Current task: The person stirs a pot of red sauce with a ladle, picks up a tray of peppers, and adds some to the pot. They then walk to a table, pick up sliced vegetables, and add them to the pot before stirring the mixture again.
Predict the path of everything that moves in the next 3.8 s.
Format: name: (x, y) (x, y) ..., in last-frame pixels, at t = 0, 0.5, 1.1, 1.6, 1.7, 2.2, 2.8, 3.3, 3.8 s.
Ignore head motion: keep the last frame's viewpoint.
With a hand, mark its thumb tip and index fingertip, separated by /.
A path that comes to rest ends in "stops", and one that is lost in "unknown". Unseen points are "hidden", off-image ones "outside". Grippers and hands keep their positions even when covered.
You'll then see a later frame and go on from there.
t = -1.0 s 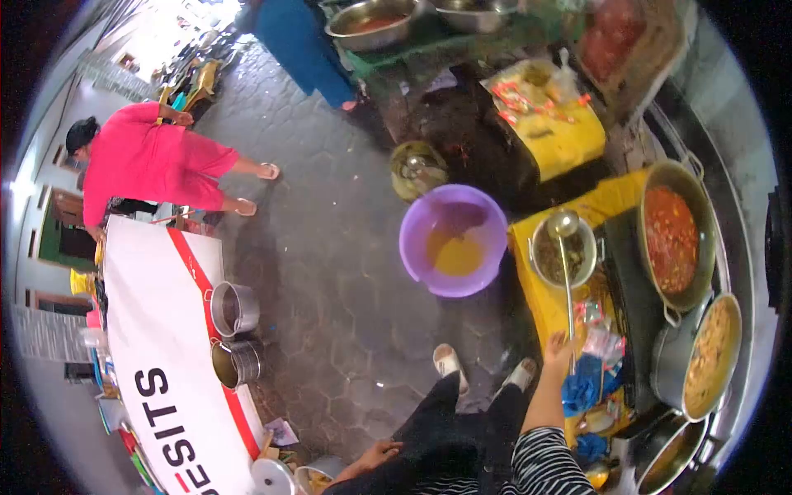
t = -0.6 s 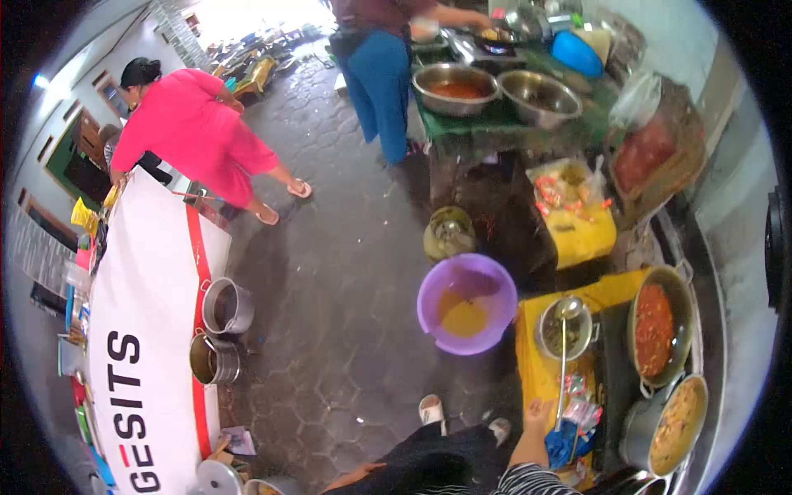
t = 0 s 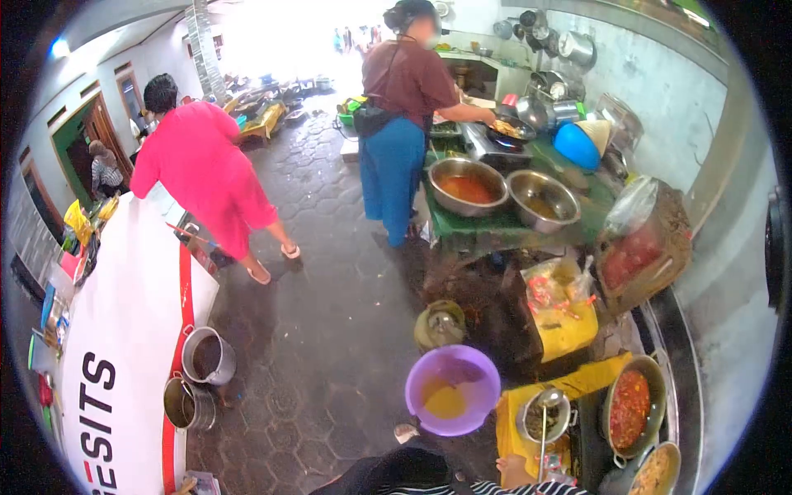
left hand: (360, 466)/(361, 460) (294, 461)/(295, 462) (235, 249)/(238, 250) (277, 137)/(278, 133) (283, 132)/(285, 127) (295, 135)/(299, 135) (299, 120)/(300, 123) (284, 114)/(283, 117) (291, 110)/(290, 111)
right hand: (509, 453)/(504, 455) (394, 315)/(394, 317) (385, 292)/(391, 292) (280, 160)/(280, 163) (281, 142)/(277, 147) (348, 118)/(346, 118) (339, 99)/(337, 100) (330, 122)/(332, 122) (324, 108)/(324, 109)

